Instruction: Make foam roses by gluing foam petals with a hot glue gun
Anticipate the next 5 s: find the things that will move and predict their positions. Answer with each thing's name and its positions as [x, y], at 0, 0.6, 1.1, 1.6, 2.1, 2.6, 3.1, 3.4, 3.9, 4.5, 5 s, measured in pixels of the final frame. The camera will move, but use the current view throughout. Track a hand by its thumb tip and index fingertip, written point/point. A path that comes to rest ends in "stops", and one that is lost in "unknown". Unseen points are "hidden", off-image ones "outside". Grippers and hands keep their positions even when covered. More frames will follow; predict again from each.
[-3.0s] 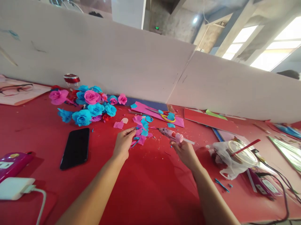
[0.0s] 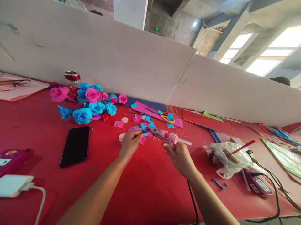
pink hot glue gun: [165, 136] [193, 127] [185, 146] stops
blue foam rose with pink outer petals: [145, 128] [149, 124] [144, 125] [139, 120] [153, 125] [149, 129] [149, 129] [147, 129] [145, 128] [148, 131] [148, 130]
left hand: [144, 133]/[146, 131] [145, 132]/[143, 130] [143, 132]/[139, 130] [140, 131]/[135, 138] [150, 138]/[150, 139] [144, 130]/[144, 131] [145, 132]/[144, 129] [151, 136]/[149, 131] [148, 134]/[146, 132] [146, 135]/[146, 131] [149, 136]/[147, 133]
right hand: [163, 142]/[169, 153] [192, 131]/[180, 136] [180, 150]/[174, 144] [147, 133]/[143, 132] [154, 134]/[150, 136] [153, 136]/[150, 135] [153, 136]/[150, 136] [151, 137]/[147, 135] [152, 140]/[148, 137] [158, 134]/[158, 135] [165, 129]/[163, 132]

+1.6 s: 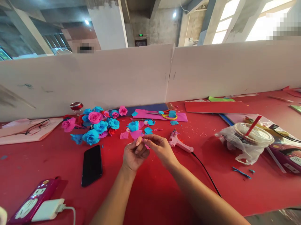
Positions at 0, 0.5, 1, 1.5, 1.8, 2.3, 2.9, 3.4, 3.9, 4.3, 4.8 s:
blue foam rose with pink outer petals: [135, 129] [150, 129] [147, 134] [148, 134] [146, 134] [143, 134] [146, 136] [147, 135] [157, 149] [157, 147] [158, 146]
left hand: [139, 139]/[136, 146] [151, 142]/[151, 143] [143, 137]/[143, 137] [144, 138]/[143, 135] [151, 141]/[149, 136] [147, 139]/[146, 138] [147, 140]/[145, 136] [148, 140]/[147, 138] [156, 151]/[156, 147] stops
right hand: [145, 139]/[142, 138] [152, 138]/[150, 140] [153, 140]/[150, 139] [153, 140]/[150, 140] [151, 141]/[148, 140] [152, 143]/[148, 142] [154, 137]/[156, 138] [161, 131]/[160, 134] [156, 137]/[157, 143] [157, 139]/[155, 140] [158, 132]/[153, 141]

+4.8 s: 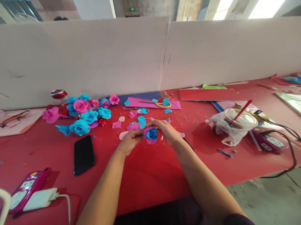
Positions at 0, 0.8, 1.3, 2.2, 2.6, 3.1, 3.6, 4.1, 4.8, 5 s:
pink hot glue gun: [178, 131] [178, 131] [165, 122] [148, 127] [149, 128] [150, 126] [147, 129] [149, 128] [148, 128] [154, 127]
blue foam rose with pink outer petals: [151, 134] [135, 118] [132, 117] [137, 116] [137, 115] [138, 115] [137, 115] [137, 116] stops
left hand: [148, 138]/[149, 136] [136, 125]/[135, 126] [134, 125]/[134, 125] [137, 125]/[137, 126] [137, 125]/[137, 126] [137, 125]/[137, 126] [137, 125]/[137, 125] [136, 125]/[136, 125] stops
right hand: [151, 120]/[146, 129] [176, 135]/[173, 130] [164, 128]/[163, 128] [149, 134]/[153, 136] [149, 135]/[154, 137] [149, 133]/[155, 134] [147, 137]/[155, 137] [148, 134]/[157, 136] [147, 136]/[156, 136] [152, 134]/[159, 135]

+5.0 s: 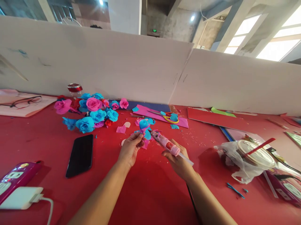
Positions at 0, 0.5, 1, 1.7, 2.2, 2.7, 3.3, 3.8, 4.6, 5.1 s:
pink hot glue gun: [166, 143] [175, 140] [179, 146] stops
blue foam rose with pink outer petals: [144, 125] [145, 135] [149, 133] [150, 139] [141, 127] [129, 125] [128, 122] [129, 129] [107, 119] [108, 119]
pink foam petal: hidden hidden hidden hidden hidden hidden hidden hidden [135, 138] [138, 129]
left hand: [144, 135]/[142, 134] [151, 139]/[148, 140] [149, 139]/[147, 137] [150, 142]/[150, 138] [146, 137]/[145, 137] [138, 132]/[138, 134] [133, 129]/[134, 133] [134, 130]/[132, 133] [113, 126]/[115, 131] [114, 128]/[116, 127]
right hand: [161, 149]/[167, 151] [175, 145]/[178, 146] [160, 142]/[155, 143] [163, 149]/[162, 147] [174, 141]/[168, 144] [167, 145]/[162, 148] [163, 147]/[157, 152] [167, 143]/[162, 140] [139, 143]/[136, 143] [145, 131]/[143, 131]

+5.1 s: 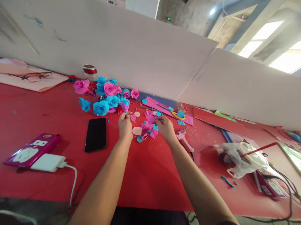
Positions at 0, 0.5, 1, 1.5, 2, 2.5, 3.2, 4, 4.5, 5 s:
blue foam rose with pink outer petals: [125, 105] [136, 110] [127, 108] [130, 111] [132, 110] [133, 116] [155, 115] [158, 115] [158, 115] [156, 119]
pink foam petal: [151, 119] [147, 119] [138, 121] [138, 122] [141, 120] [150, 114] [155, 117] [159, 119] [158, 120] [157, 126]
left hand: [129, 115]/[131, 114] [145, 114]/[143, 118] [137, 118]/[137, 117] [136, 122]/[137, 118] [140, 118]/[139, 116] [147, 118]/[147, 121] [156, 122]/[154, 125] [160, 124]/[157, 125] [159, 123]/[156, 124] [157, 125]/[156, 123]
right hand: [157, 122]/[155, 121] [152, 119]/[152, 120] [152, 125]/[152, 124] [153, 121]/[150, 119] [150, 122]/[147, 120] [161, 121]/[158, 120] [161, 121]/[159, 122] [162, 120]/[164, 123] [162, 121]/[165, 124] [158, 125]/[157, 123]

